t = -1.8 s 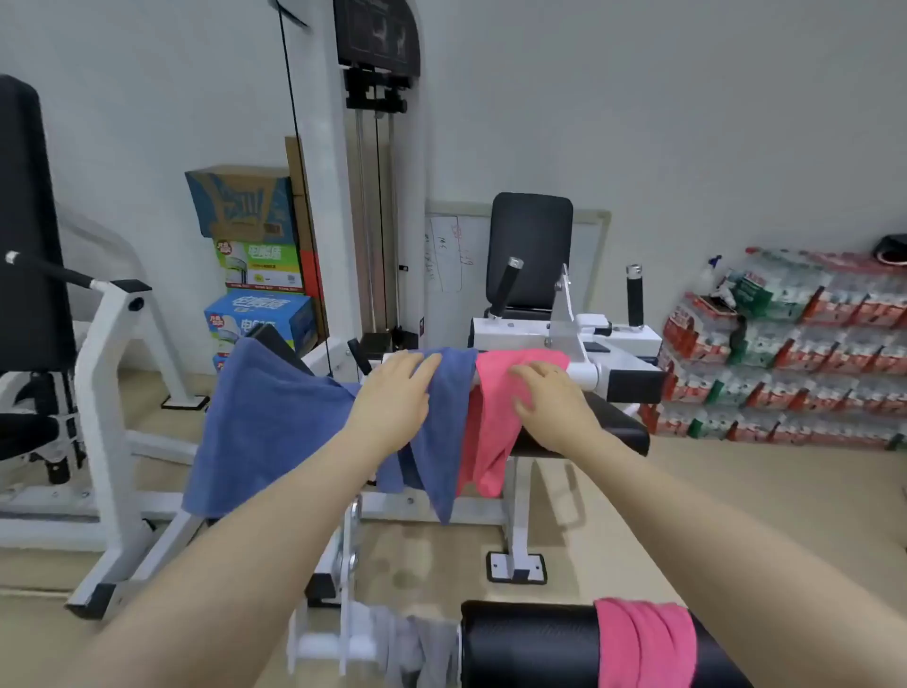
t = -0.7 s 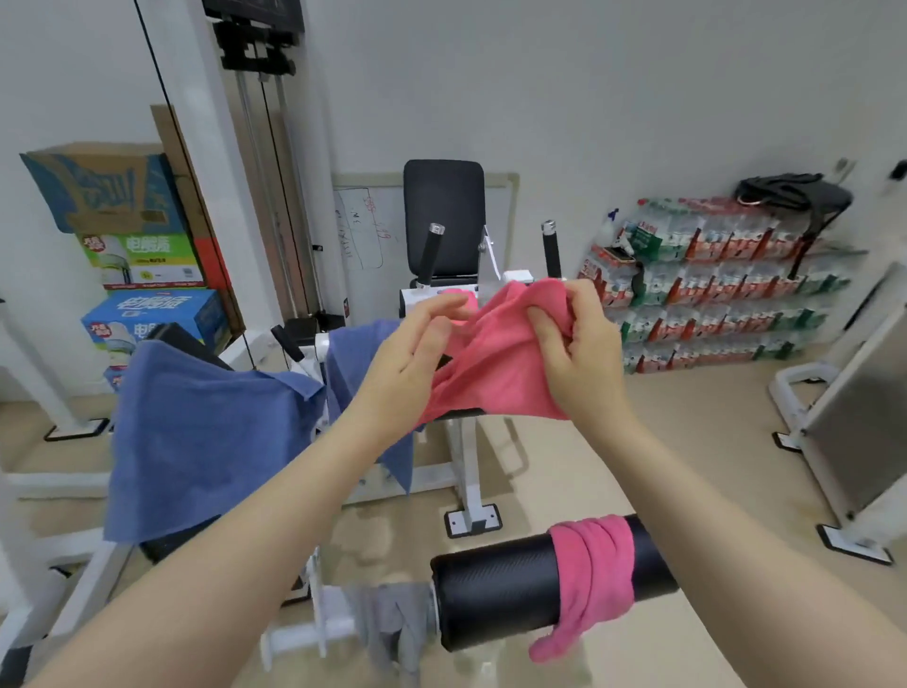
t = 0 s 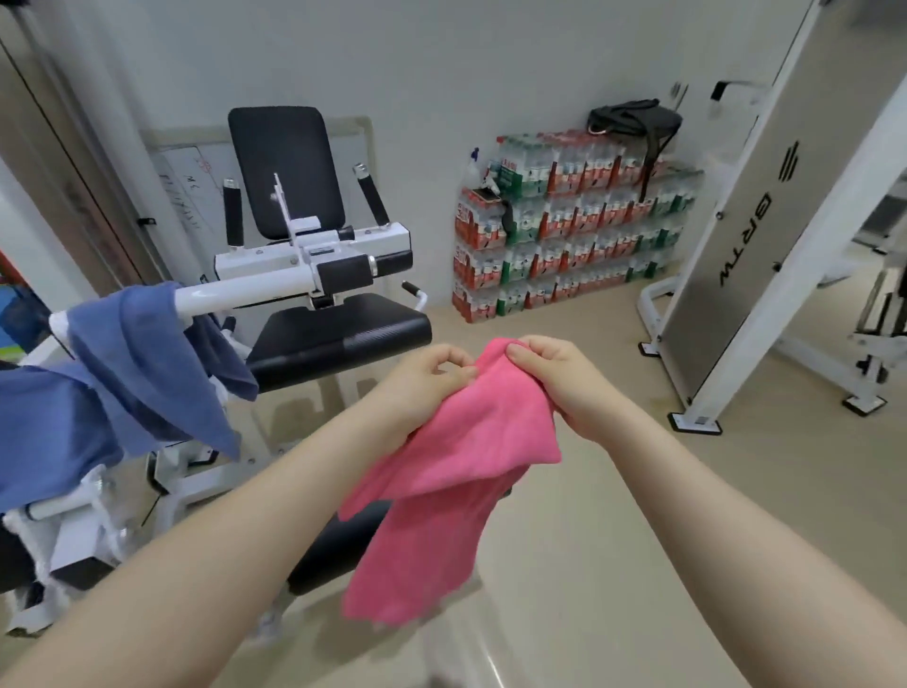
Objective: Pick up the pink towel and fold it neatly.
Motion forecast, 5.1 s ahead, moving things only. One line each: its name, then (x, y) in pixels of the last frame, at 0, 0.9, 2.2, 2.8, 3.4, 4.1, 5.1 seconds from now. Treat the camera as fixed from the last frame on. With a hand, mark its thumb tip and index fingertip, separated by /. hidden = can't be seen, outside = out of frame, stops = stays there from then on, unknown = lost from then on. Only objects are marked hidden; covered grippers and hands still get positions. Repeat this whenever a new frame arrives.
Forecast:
pink towel: (451, 475) (666, 326) (612, 152) (577, 136) (556, 139) (557, 135) (573, 129)
left hand: (481, 369)/(480, 375) (602, 247)/(592, 226) (569, 129)/(573, 128) (547, 121)/(549, 115) (512, 121)/(510, 118) (587, 125)/(582, 131) (602, 121)/(596, 122)
right hand: (502, 347)/(495, 361) (667, 276)/(660, 277) (633, 146)/(626, 147) (612, 126)/(604, 130) (573, 113)/(571, 116) (584, 117)/(583, 111) (577, 116)/(573, 119)

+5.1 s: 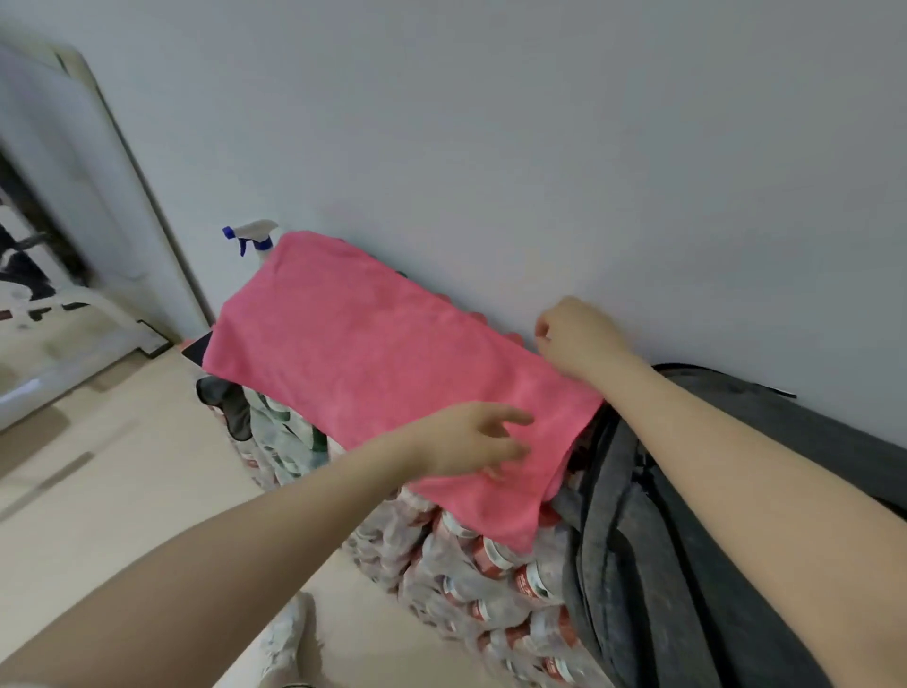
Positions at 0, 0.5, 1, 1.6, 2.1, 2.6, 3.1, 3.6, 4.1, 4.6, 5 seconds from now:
pink towel: (397, 369) (352, 371) (336, 347) (293, 310) (266, 276) (314, 341) (348, 383) (376, 394) (383, 364) (360, 349) (299, 390)
left hand: (522, 446)/(536, 419) (196, 282)/(209, 276) (254, 302)/(260, 323) (184, 241)/(182, 250) (115, 169)/(106, 174) (290, 271)/(277, 273) (381, 469)/(374, 482) (420, 326)/(450, 324) (399, 313)/(402, 307) (325, 246)/(315, 238) (247, 267)/(236, 275)
right hand: (539, 334)/(541, 331) (278, 248)/(278, 260) (287, 256)/(270, 264) (247, 237)/(248, 230) (270, 124)/(260, 133) (399, 218)/(376, 221) (492, 386)/(489, 377) (461, 397)/(478, 395) (508, 299)/(502, 284) (513, 294)/(514, 284) (471, 389)/(450, 382)

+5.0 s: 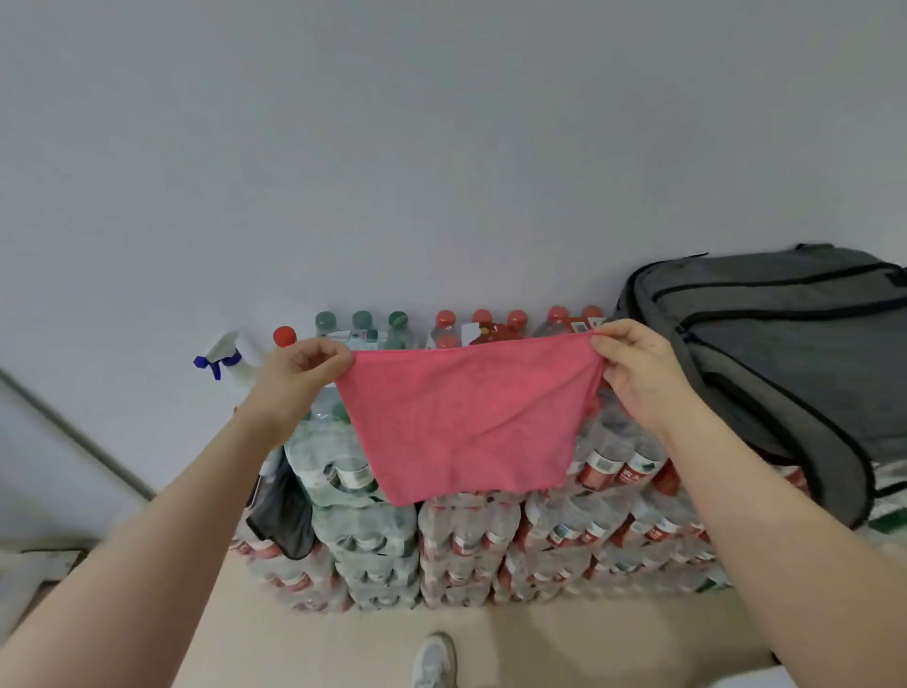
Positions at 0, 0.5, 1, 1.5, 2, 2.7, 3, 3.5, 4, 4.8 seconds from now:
pink towel: (471, 416) (440, 408) (439, 378) (430, 378) (436, 376) (434, 385) (433, 395) (438, 370) (439, 357) (428, 356)
left hand: (350, 354)/(353, 362) (320, 321)/(331, 316) (351, 283)/(350, 288) (408, 345)/(396, 319) (349, 403)/(330, 386) (343, 436)/(345, 450) (335, 447)/(314, 447) (324, 399)/(341, 363) (362, 324)/(349, 344) (370, 313)/(368, 294)
right hand: (585, 340)/(594, 334) (544, 330)/(538, 310) (508, 284)/(499, 281) (448, 345)/(460, 316) (533, 403)/(542, 386) (536, 436)/(534, 436) (549, 436)/(561, 424) (548, 357)/(543, 344) (510, 312)/(507, 323) (481, 294)/(494, 282)

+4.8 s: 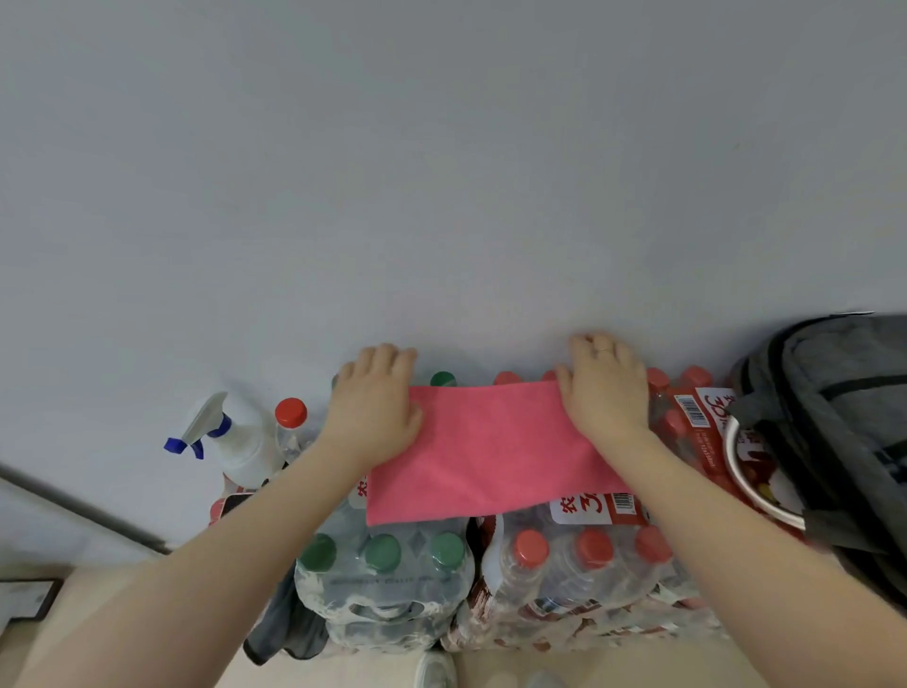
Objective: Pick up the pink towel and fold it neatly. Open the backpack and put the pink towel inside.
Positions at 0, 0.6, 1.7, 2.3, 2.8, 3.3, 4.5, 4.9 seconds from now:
pink towel: (492, 450) (501, 446) (547, 449) (509, 447) (552, 439) (556, 440) (537, 398) (537, 398)
gray backpack: (836, 440) (836, 440) (836, 440) (836, 440) (836, 440) (836, 440) outside outside
left hand: (415, 394)/(407, 357) (483, 499)/(441, 385) (578, 439)/(544, 384) (465, 438)/(429, 421) (569, 417)/(555, 353) (610, 489)/(577, 400) (807, 457)/(869, 411) outside
right hand: (563, 359)/(576, 338) (573, 421)/(594, 381) (606, 413)/(597, 393) (543, 461)/(545, 396) (551, 442)/(540, 423) (590, 477)/(589, 406) (855, 556)/(894, 483) outside

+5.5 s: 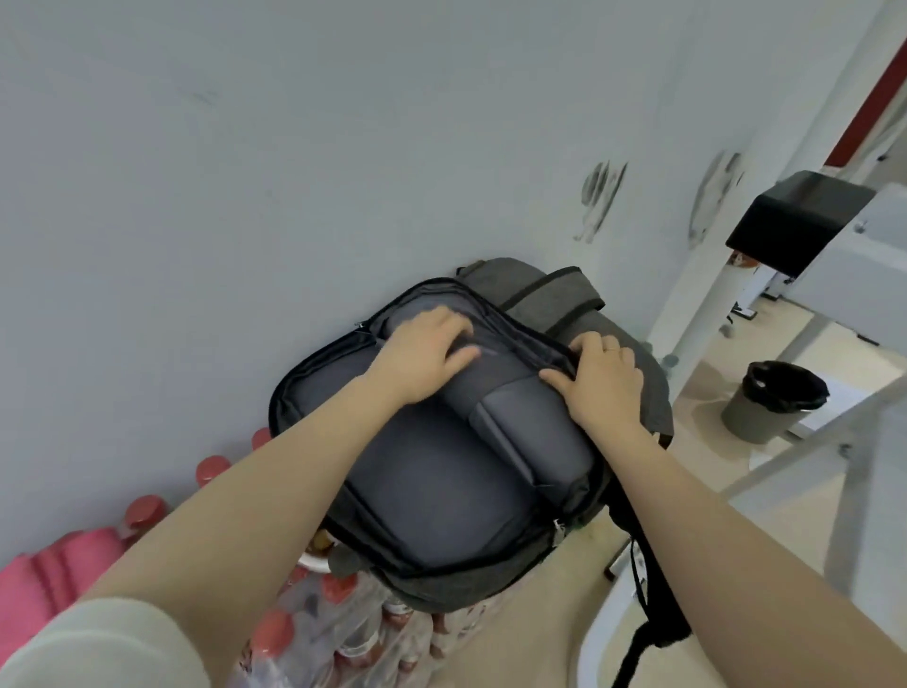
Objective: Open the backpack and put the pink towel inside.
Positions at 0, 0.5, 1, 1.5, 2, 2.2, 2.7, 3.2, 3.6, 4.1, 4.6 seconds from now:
pink towel: (54, 579) (54, 579) (54, 579) (91, 618) (81, 629) (82, 629) (171, 571) (300, 436) (396, 422) (422, 382) (394, 378)
left hand: (475, 346)/(467, 324) (468, 386)/(471, 340) (393, 465)/(397, 414) outside/(104, 617) outside/(59, 655) outside/(54, 632) (100, 629)/(89, 536) (286, 384)/(292, 322) (406, 379)/(432, 345) (447, 438)/(451, 372) (382, 411)/(379, 387)
right hand: (545, 368)/(576, 345) (474, 419)/(482, 356) (436, 416)/(464, 361) (213, 563)/(216, 496) outside/(18, 669) outside/(51, 672) (212, 518)/(178, 525) (429, 406)/(444, 345) (478, 312)/(471, 292) (475, 312)/(458, 275) (434, 383)/(435, 336)

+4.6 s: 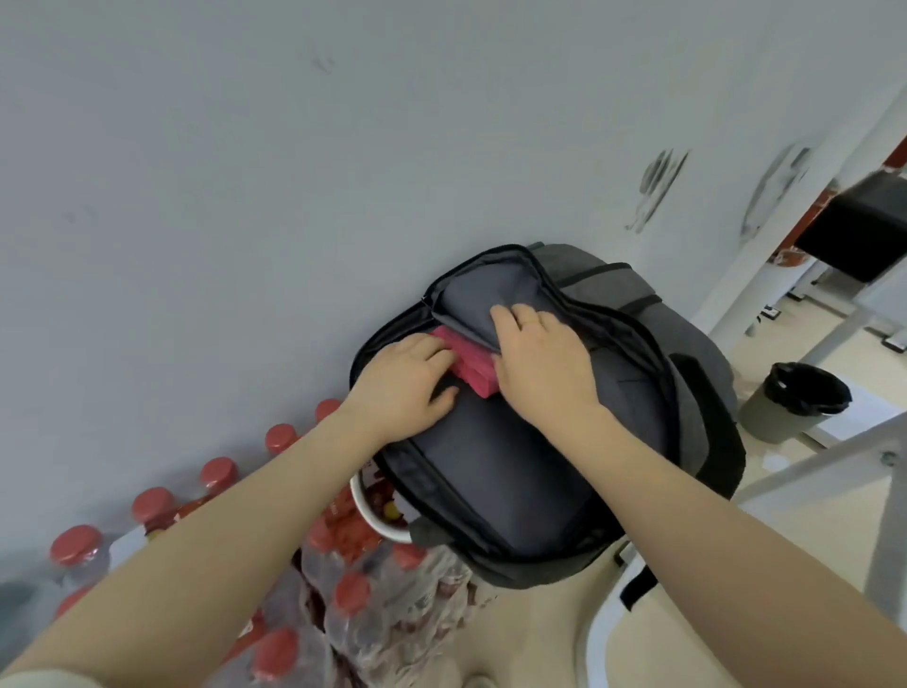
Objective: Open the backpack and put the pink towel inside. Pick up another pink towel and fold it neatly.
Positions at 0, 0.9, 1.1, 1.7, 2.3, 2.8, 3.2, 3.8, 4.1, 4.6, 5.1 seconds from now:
pink towel: (471, 362) (461, 378) stops
gray backpack: (546, 411) (521, 481) stops
left hand: (455, 393)/(445, 369) outside outside unknown
right hand: (503, 369)/(506, 322) outside outside unknown

